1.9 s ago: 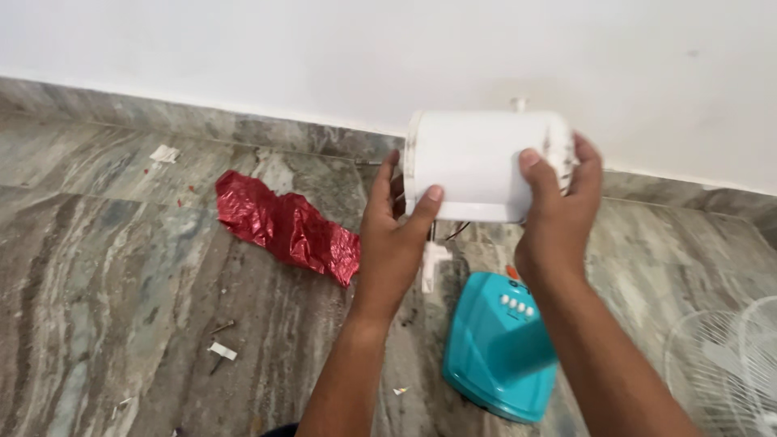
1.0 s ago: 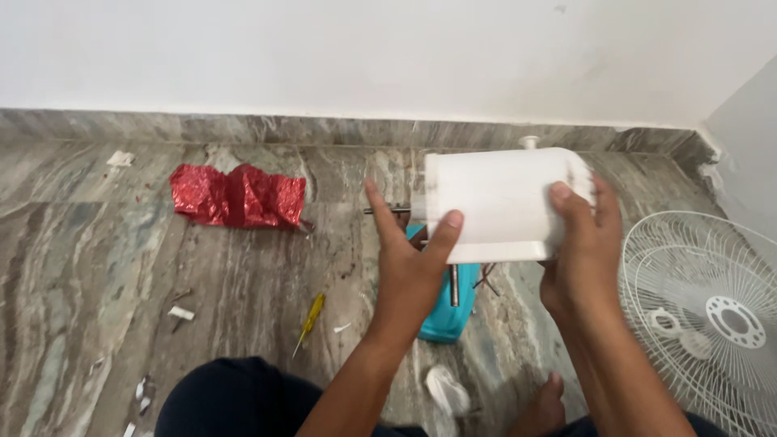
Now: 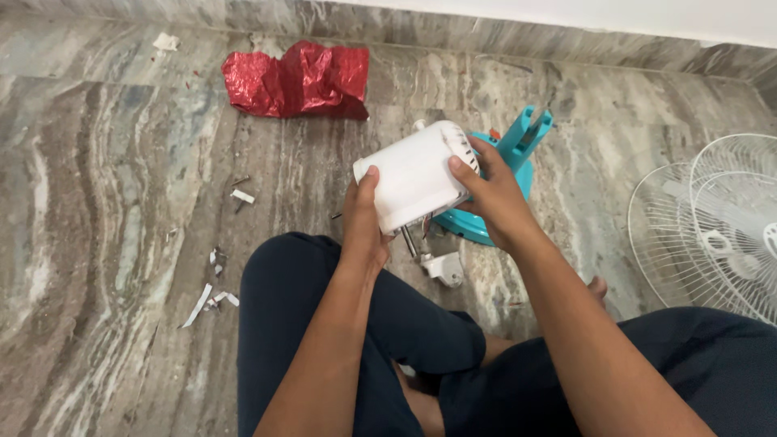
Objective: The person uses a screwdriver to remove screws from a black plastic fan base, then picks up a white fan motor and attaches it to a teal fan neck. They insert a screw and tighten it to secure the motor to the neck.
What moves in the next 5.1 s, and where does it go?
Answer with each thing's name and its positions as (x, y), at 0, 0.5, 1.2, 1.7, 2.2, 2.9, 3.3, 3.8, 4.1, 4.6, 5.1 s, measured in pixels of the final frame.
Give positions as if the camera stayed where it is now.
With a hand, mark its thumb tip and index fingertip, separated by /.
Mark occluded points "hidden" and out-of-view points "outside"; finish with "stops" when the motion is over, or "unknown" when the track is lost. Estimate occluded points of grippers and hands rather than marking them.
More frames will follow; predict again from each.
white fan motor: (415, 176) (397, 176) (389, 164) (373, 154) (370, 150) (369, 149) (379, 146) (387, 148) (388, 154) (392, 156) (393, 159)
white plastic neck bracket: (444, 268) (439, 269) (452, 220) (464, 201) (449, 204) (452, 206) (442, 200) (443, 194) (439, 192) (433, 188) (431, 187)
left hand: (372, 169)/(382, 162) (358, 175)/(363, 174) (347, 175)/(359, 173) (330, 177)/(353, 171) (328, 175)/(355, 169) (330, 175)/(353, 164) (340, 169)/(362, 160) (349, 168)/(371, 159) (351, 172)/(368, 167) (355, 174)/(374, 170) (358, 174)/(371, 168)
right hand: (455, 160)/(465, 140) (438, 275)/(446, 242) (454, 233)/(456, 213) (476, 206)/(456, 189) (446, 221)/(446, 192) (459, 214)/(454, 203) (452, 200)/(459, 190) (459, 187)/(460, 192) (455, 192)/(459, 183) (447, 192)/(448, 183) (429, 211)/(446, 173)

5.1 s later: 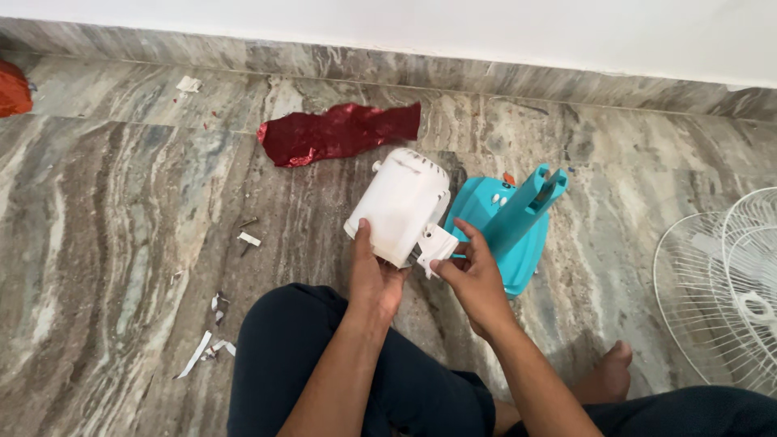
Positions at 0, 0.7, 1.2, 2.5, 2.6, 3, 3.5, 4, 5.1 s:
white fan motor: (398, 206) (381, 202) (378, 200) (415, 204) (416, 207) (415, 207) (414, 210) (433, 215) (381, 145)
white plastic neck bracket: (436, 248) (466, 249) (449, 261) (433, 262) (436, 265) (435, 263) (449, 265) (454, 276) (403, 208)
left hand: (361, 223)/(376, 214) (342, 225)/(374, 223) (341, 223)/(372, 219) (387, 220)/(378, 209) (390, 219)/(377, 208) (384, 223)/(377, 211) (380, 231)/(386, 217) (419, 239)/(400, 225) (388, 197)/(354, 148)
right hand: (434, 265)/(453, 223) (470, 257)/(491, 239) (454, 272)/(462, 251) (431, 281)/(444, 244) (442, 279)/(446, 249) (431, 278)/(463, 244) (454, 245)/(446, 233) (444, 238)/(442, 230) (394, 172)/(404, 164)

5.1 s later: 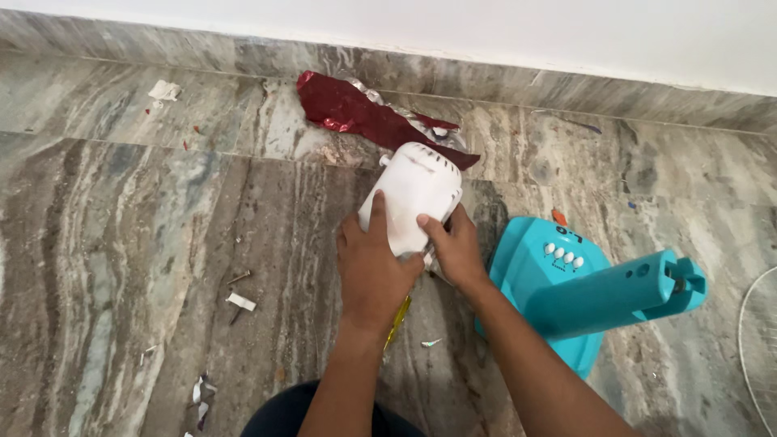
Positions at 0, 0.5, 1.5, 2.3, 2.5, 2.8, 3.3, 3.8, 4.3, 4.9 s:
white fan motor: (413, 197) (419, 201) (475, 230) (433, 198) (430, 194) (433, 192) (424, 218) (399, 219) stops
white plastic neck bracket: (433, 263) (441, 269) (500, 296) (462, 271) (449, 260) (452, 259) (467, 274) (468, 274) (464, 247) (469, 245)
teal fan base with neck: (559, 297) (559, 297) (562, 303) (691, 298) (660, 292) (638, 285) (635, 283) (638, 288) (673, 289) (673, 317)
left hand: (418, 259)/(376, 196) (423, 259)/(380, 193) (671, 342)/(681, 265) (438, 259)/(465, 226) (413, 250)/(435, 194) (429, 258)/(429, 187) (428, 285)/(416, 222) (453, 262)/(442, 266) (443, 260)/(443, 241) (447, 254)/(448, 238)
right hand: (423, 218)/(433, 201) (455, 237)/(485, 200) (580, 321)/(629, 257) (587, 332)/(595, 268) (558, 325)/(549, 270) (536, 315)/(524, 268) (535, 321)/(524, 269) (530, 319)/(523, 272) (555, 309)/(565, 255) (708, 220)/(664, 205)

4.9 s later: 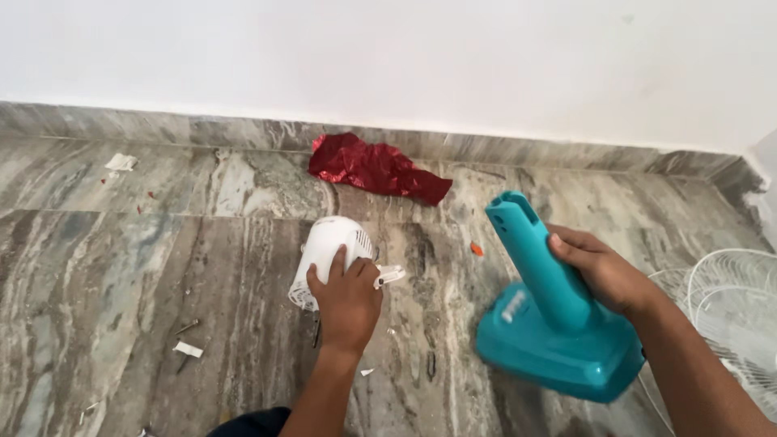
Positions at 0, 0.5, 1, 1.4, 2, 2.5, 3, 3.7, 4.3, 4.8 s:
white fan motor: (330, 261) (327, 262) (326, 263) (330, 263) (334, 261) (334, 265) (336, 266) (339, 269) (347, 268) (342, 280)
white plastic neck bracket: (390, 276) (388, 274) (385, 274) (389, 275) (391, 278) (388, 281) (392, 284) (385, 285) (381, 301) (385, 305)
teal fan base with neck: (559, 318) (571, 329) (549, 311) (548, 327) (552, 315) (554, 300) (553, 298) (543, 298) (544, 307) (543, 300)
left hand: (375, 287)/(375, 272) (376, 291)/(374, 275) (377, 289)/(371, 273) (374, 286)/(374, 282) (378, 289)/(381, 288) (376, 292)/(378, 295) (381, 299)/(383, 295) (382, 304)/(386, 292) (369, 292)/(322, 250) (392, 317)/(368, 264)
right hand: (551, 235)/(531, 229) (492, 244)/(481, 246) (437, 277)/(445, 269) (435, 266)/(452, 281) (431, 260)/(446, 278) (426, 258)/(448, 276) (421, 260)/(443, 282) (402, 268)/(413, 274) (403, 317)/(395, 286) (401, 336)/(396, 295)

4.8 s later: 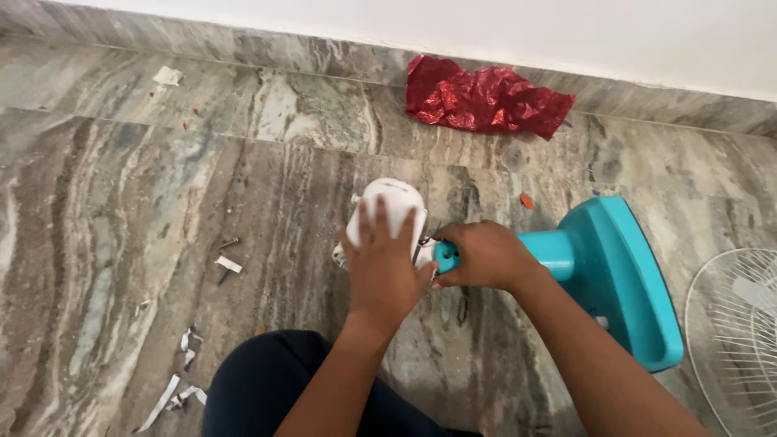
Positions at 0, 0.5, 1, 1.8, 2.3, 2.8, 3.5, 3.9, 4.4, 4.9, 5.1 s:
white plastic neck bracket: (426, 255) (433, 276) (429, 259) stops
long metal screw: (228, 243) (228, 243) (228, 243) (228, 243) (226, 241) (307, 218) (530, 279) (504, 267) (516, 267) (517, 269) (522, 261)
left hand: (433, 267)/(412, 209) (426, 269)/(437, 255) (282, 257)/(266, 227) (239, 282)/(199, 244) (224, 246)/(228, 243) (305, 220)/(304, 213) (537, 288)/(539, 274) (510, 273)/(507, 264) (518, 275)/(514, 262) (516, 276)/(512, 261) (513, 268)/(508, 261)
right hand: (440, 288)/(438, 245) (463, 296)/(463, 240) (410, 286)/(418, 266) (247, 279)/(247, 270) (264, 273)/(266, 269) (318, 228)/(322, 212) (539, 277)/(534, 276) (523, 266)/(514, 265) (526, 268)/(518, 268) (540, 267)/(535, 261) (541, 266)/(538, 251)

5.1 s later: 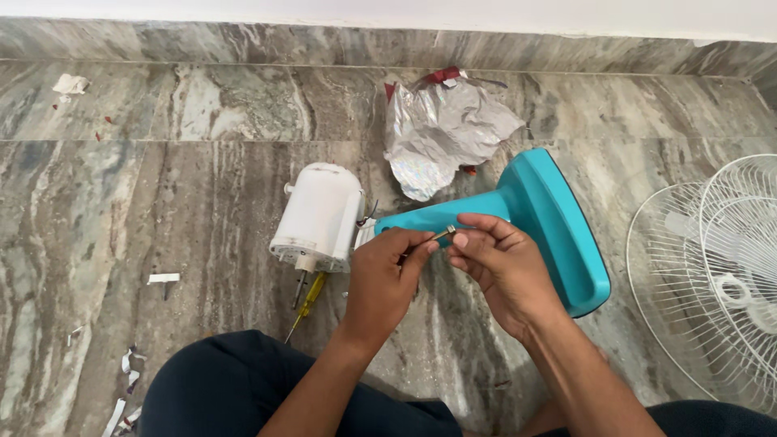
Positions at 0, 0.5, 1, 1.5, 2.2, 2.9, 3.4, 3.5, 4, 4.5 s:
long metal screw: (443, 234) (444, 240) (446, 241) (444, 250) (449, 243) (449, 233) stops
left hand: (433, 243)/(430, 237) (437, 243)/(437, 253) (434, 243)/(439, 269) (451, 256)/(450, 262) (436, 246)/(454, 251) (442, 249)/(449, 255) (446, 250)/(449, 253) stops
right hand: (465, 237)/(463, 221) (461, 237)/(462, 214) (459, 244)/(457, 211) (454, 239)/(463, 214) (460, 237)/(476, 205) (462, 237)/(451, 221) (463, 238)/(445, 230) (458, 236)/(446, 230) (463, 235)/(454, 228) (465, 235)/(447, 231)

